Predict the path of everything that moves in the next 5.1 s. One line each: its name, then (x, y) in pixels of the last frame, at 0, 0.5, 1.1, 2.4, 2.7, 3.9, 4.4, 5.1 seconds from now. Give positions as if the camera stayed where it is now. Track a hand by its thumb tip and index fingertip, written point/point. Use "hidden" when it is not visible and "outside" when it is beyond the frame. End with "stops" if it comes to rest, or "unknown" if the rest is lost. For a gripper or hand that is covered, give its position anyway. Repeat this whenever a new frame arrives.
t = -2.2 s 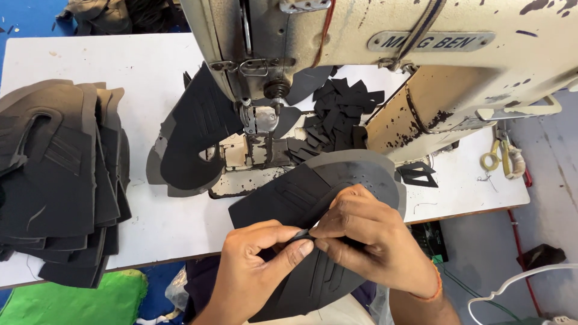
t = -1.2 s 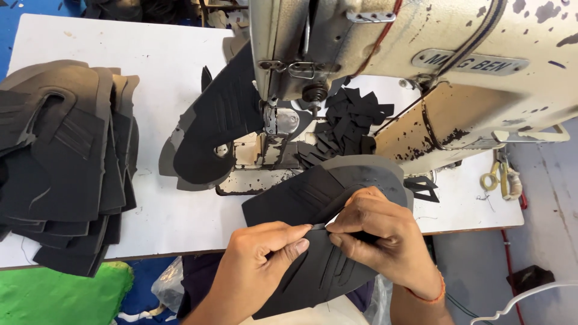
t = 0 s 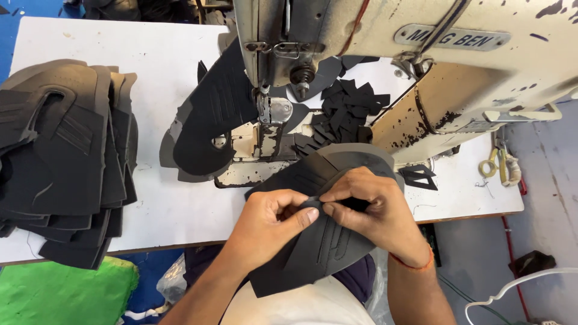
black shoe upper with grey edge: (321, 221) (284, 136) (272, 131) (270, 142) (266, 143) (278, 138) (271, 129) (269, 134)
black shoe upper with grey edge: (212, 116) (212, 116) (212, 116) (212, 116) (212, 116) (212, 116) (246, 63) (235, 5)
left hand: (316, 214)/(317, 210) (273, 126)/(272, 122) (262, 113)/(261, 113) (264, 117)/(262, 121) (263, 119)/(262, 122) (264, 119)/(260, 117) (261, 105)/(261, 101) (262, 116)/(259, 116)
right hand: (331, 212)/(329, 199) (301, 139)/(300, 117) (289, 128)/(279, 103) (279, 138)/(278, 110) (277, 136)/(277, 108) (445, 108)/(457, 103) (308, 53)/(309, 53) (288, 138)/(280, 115)

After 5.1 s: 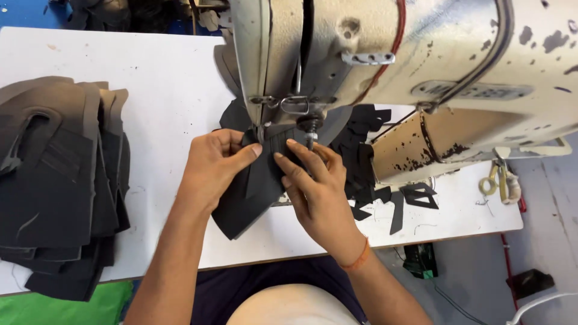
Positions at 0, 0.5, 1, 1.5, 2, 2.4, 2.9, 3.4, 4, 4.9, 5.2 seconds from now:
black shoe upper with grey edge: (266, 172) (259, 169) (261, 165) (255, 166) (258, 157) (249, 148) (228, 103) (218, 97) (219, 92) (252, 181) (249, 184)
left hand: (258, 149)/(256, 148) (255, 147)/(255, 139) (259, 146)/(257, 143) (256, 150)/(254, 142) (254, 142)/(256, 128) (253, 134)/(251, 125) (251, 139)/(242, 140) (247, 126)/(239, 127) (249, 127)/(241, 123) (250, 149)/(232, 132) (255, 144)/(254, 144)
right hand: (286, 179)/(278, 156) (283, 172)/(284, 147) (267, 169)/(279, 150) (269, 158)/(277, 139) (280, 151)/(284, 150) (274, 136)/(277, 141) (274, 179)/(281, 146) (272, 163)/(275, 142) (269, 169)/(281, 140) (279, 169)/(276, 144) (281, 166)/(275, 145)

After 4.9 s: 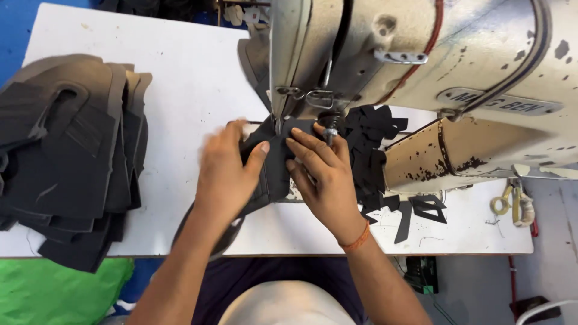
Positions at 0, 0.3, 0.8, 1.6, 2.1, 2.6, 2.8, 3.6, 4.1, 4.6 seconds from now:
black shoe upper with grey edge: (264, 176) (262, 177) (259, 176) (256, 168) (241, 155) (219, 146) (212, 144) (224, 85) (214, 86) (218, 96)
left hand: (264, 145)/(247, 127) (269, 141)/(267, 141) (268, 136)/(269, 137) (265, 132)/(258, 125) (265, 113)/(260, 102) (274, 172)/(272, 170) (264, 149)/(269, 161) (262, 129)/(269, 133) (261, 130)/(265, 123) (263, 128)/(268, 133)
right hand: (291, 166)/(289, 142) (292, 163)/(288, 142) (289, 159)/(287, 139) (288, 167)/(286, 151) (285, 155)/(286, 148) (285, 155)/(286, 148) (283, 159)/(284, 149) (311, 168)/(296, 136) (490, 159)/(505, 163) (486, 173)/(515, 172)

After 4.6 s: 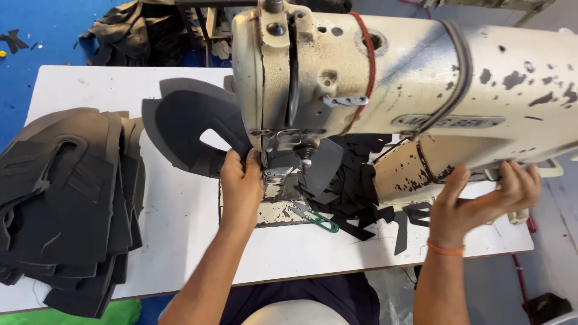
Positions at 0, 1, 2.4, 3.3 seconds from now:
black shoe upper with grey edge: (210, 126) (224, 136) stops
black shoe upper with grey edge: (59, 187) (11, 211) (282, 252) (268, 275)
left hand: (255, 150)/(260, 154) (119, 176)/(74, 156) (245, 293)/(240, 282) (265, 276)/(264, 258)
right hand: (466, 174)/(493, 171) (288, 253)/(289, 248) (351, 185)/(356, 176) (284, 292)/(297, 253)

